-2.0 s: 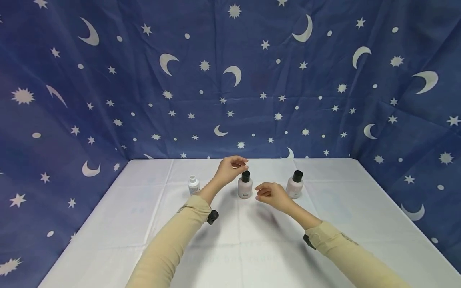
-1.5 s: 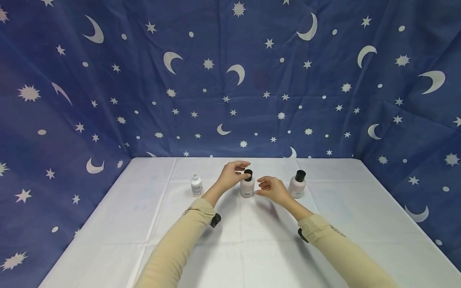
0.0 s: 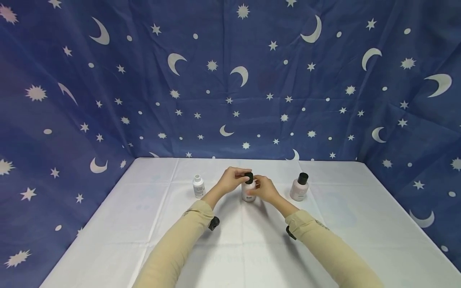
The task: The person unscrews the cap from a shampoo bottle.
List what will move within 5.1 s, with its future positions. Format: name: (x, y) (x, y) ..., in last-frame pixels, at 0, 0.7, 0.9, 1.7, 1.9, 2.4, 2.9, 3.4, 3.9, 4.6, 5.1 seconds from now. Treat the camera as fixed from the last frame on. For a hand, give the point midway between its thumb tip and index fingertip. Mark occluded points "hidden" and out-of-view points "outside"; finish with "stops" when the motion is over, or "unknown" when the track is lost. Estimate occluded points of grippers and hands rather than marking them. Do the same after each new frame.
pale pink shampoo bottle: (249, 191) (250, 188) (249, 192) (252, 215) (250, 214) (250, 200) (251, 184) (254, 187) stops
black bottle cap: (249, 178) (251, 173) (249, 174) (248, 192) (248, 192) (246, 181) (245, 166) (247, 171) stops
left hand: (249, 174) (251, 170) (251, 172) (248, 187) (250, 188) (246, 177) (248, 165) (247, 167) (244, 172) (244, 160) (245, 170)
right hand: (248, 186) (248, 183) (248, 186) (249, 207) (247, 206) (245, 193) (245, 179) (248, 183) stops

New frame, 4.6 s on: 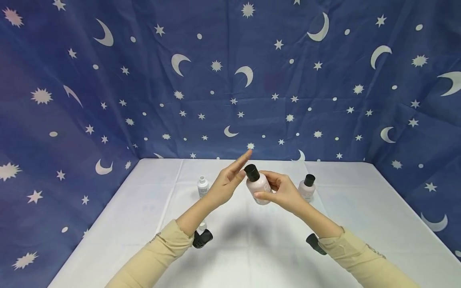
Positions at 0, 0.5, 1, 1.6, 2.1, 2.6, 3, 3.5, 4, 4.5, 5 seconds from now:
pale pink shampoo bottle: (259, 190) (259, 191) (259, 191) (259, 192) (260, 197) stops
black bottle cap: (252, 172) (252, 175) (251, 172) (252, 173) (252, 179) stops
left hand: (249, 162) (250, 172) (253, 173) (250, 167) (250, 180) (251, 177) (253, 174) (253, 183) stops
right hand: (253, 185) (252, 186) (252, 186) (252, 186) (253, 191) stops

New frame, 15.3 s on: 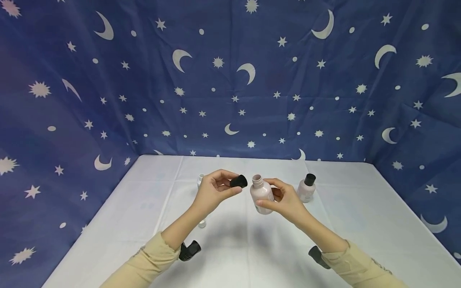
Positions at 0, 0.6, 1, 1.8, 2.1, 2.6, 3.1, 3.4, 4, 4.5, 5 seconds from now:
pale pink shampoo bottle: (262, 197) (265, 195) (266, 194) (264, 195) (262, 191) (259, 189) stops
black bottle cap: (239, 182) (238, 187) (241, 196) (246, 210) (250, 213) (257, 218) (261, 220) (261, 221) (263, 221) (262, 220) (260, 224)
left hand: (239, 184) (240, 189) (243, 197) (247, 211) (251, 214) (257, 219) (262, 222) (261, 223) (263, 223) (262, 223) (260, 226)
right hand: (258, 193) (261, 192) (263, 190) (261, 191) (260, 187) (257, 185) stops

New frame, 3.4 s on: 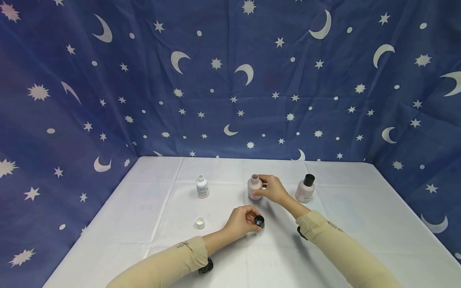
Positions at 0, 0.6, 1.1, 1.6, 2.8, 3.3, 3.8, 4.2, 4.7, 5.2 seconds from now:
left hand: (260, 224) (262, 224) (261, 224) (259, 227) (257, 226) (257, 227) (257, 225) (258, 220) (261, 212) (269, 205)
right hand: (253, 184) (255, 185) (254, 185) (254, 186) (255, 186) (258, 185) (264, 190) (269, 195) (276, 201) (288, 209)

